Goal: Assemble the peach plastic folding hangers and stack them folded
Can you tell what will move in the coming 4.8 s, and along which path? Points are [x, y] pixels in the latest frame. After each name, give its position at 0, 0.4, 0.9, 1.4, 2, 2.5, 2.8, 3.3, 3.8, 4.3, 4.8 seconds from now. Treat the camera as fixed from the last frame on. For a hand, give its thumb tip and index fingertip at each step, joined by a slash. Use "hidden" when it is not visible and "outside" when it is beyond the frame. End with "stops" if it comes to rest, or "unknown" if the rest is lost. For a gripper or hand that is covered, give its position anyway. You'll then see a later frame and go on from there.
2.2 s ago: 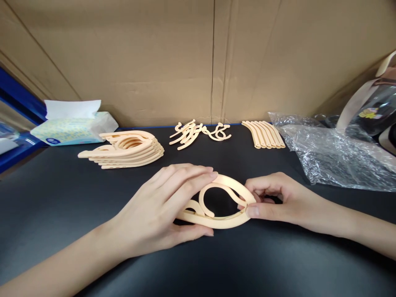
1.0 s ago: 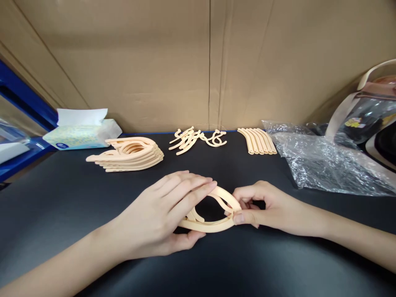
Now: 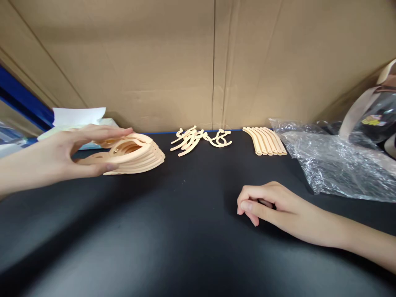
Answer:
left hand: [119, 162]/[126, 131] [128, 155]/[131, 135] [128, 157]/[132, 134] [97, 166]/[105, 126] [106, 166]/[113, 137] [110, 167]/[116, 136] [111, 165]/[115, 139] [109, 165]/[115, 141] unknown

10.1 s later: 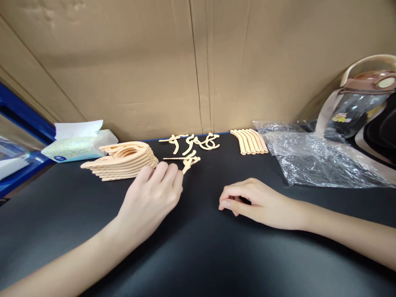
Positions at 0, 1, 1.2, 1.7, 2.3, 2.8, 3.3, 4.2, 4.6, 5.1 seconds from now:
peach plastic hanger hook: hidden hidden hidden hidden hidden hidden [215, 136] [207, 133] [184, 202] [192, 228]
notched peach hanger link: [187, 166] [201, 221] [202, 220] [203, 220] [202, 223] [199, 221] [200, 220] [199, 221] [196, 217] [196, 217]
notched peach hanger link: [191, 163] [209, 220] [215, 220] [223, 219] [216, 223] [212, 222] stops
notched peach hanger link: [178, 158] [189, 186] [188, 192] [179, 194] [183, 136] hidden hidden hidden hidden hidden
left hand: [177, 176]/[170, 187] [177, 182]/[193, 174] [178, 185]/[179, 191] [164, 187]/[166, 193] [187, 144]/[183, 137] [198, 147]/[199, 137] [207, 156]/[212, 148] [204, 132]/[201, 137] [173, 192]/[184, 187] [176, 222]/[191, 209]
right hand: [225, 204]/[224, 214] [223, 201]/[207, 192] [222, 203]/[205, 192] [223, 204]/[206, 195] [225, 224]/[208, 214] [224, 226]/[204, 212] [225, 222]/[207, 212] [224, 212]/[212, 207] [226, 190]/[222, 193] [224, 203]/[205, 182]

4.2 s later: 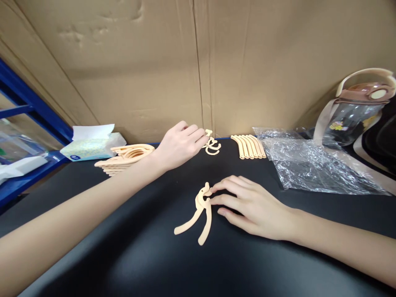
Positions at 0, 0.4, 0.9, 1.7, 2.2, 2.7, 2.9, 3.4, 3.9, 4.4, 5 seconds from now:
peach plastic hanger hook: [207, 138] [184, 198] [190, 220] [216, 209] [219, 208] [218, 207] [217, 207] [205, 204] [205, 204] [205, 206] [197, 199]
long curved peach hanger arm: hidden hidden hidden hidden hidden hidden hidden [236, 144] [234, 146] [231, 153] [229, 162]
long curved peach hanger arm: hidden hidden hidden hidden hidden hidden hidden [240, 144] [238, 145] [235, 151] [233, 159]
notched peach hanger link: [197, 215] [195, 212] [195, 212] [196, 208] [190, 191] [182, 187] [179, 185] [178, 182] [176, 184] [175, 185] [169, 184]
notched peach hanger link: [209, 218] [208, 217] [208, 217] [206, 217] [195, 211] [188, 200] [186, 197] [184, 196] [182, 199] [183, 188] [176, 186]
left hand: [205, 137]/[202, 141] [175, 189]/[185, 185] [177, 214]/[190, 204] [208, 256]/[211, 219] [197, 236]/[198, 211] unknown
right hand: [220, 209]/[210, 206] [223, 190]/[219, 193] [220, 201]/[204, 182] [225, 183]/[216, 182] [224, 185]/[213, 184] [225, 184]/[214, 184] [229, 193]/[218, 198] [227, 179]/[221, 166] [233, 166]/[240, 159] [230, 174]/[233, 168] [234, 175]/[235, 170]

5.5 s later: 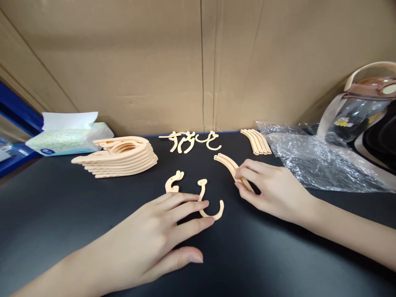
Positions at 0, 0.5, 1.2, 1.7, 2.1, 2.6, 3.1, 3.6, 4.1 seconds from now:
peach plastic hanger hook: [203, 212] [206, 230] [205, 226] [205, 226] [205, 226] [207, 229] [220, 231] [248, 149] [245, 152]
long curved peach hanger arm: [231, 167] [221, 180] [221, 178] [221, 178] [221, 177] [217, 178] [219, 182] [220, 186] [222, 192]
long curved peach hanger arm: [235, 164] [221, 174] stops
notched peach hanger link: [175, 190] [174, 208] stops
left hand: [202, 256]/[218, 222] [200, 249]/[211, 225] [199, 227]/[207, 189] [195, 217]/[200, 186] [164, 189]/[184, 177] [175, 203]/[201, 186] [179, 207]/[204, 191] [187, 209]/[204, 196] [194, 216]/[205, 196]
right hand: [241, 180]/[239, 183] [239, 186]/[227, 187] [234, 179]/[233, 182] [234, 179]/[233, 182] [233, 182]/[233, 180] [231, 207]/[208, 210] [230, 203]/[228, 206] [243, 168]/[246, 174] [242, 168]/[246, 179]

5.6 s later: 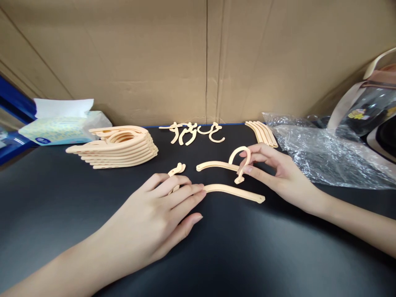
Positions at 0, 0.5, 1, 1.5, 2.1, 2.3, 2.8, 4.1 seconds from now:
peach plastic hanger hook: [247, 151] [246, 151] [247, 152] [247, 152] [248, 151] [248, 152] [246, 152] [237, 167]
long curved peach hanger arm: [233, 191] [235, 215] [213, 247] [204, 256] [221, 216] [223, 216] [219, 230] [209, 214]
left hand: [200, 213]/[209, 194] [194, 207]/[204, 207] [194, 205]/[206, 203] [212, 230]/[222, 217] [215, 243]/[227, 230] [212, 241]/[228, 234] [216, 235]/[230, 215] [196, 224]/[219, 209]
right hand: [242, 166]/[243, 161] [241, 166]/[242, 160] [243, 168]/[242, 159] [243, 168]/[243, 156] [244, 169]/[244, 156] [245, 169]/[243, 156] [244, 171]/[240, 156] [240, 186]/[232, 191]

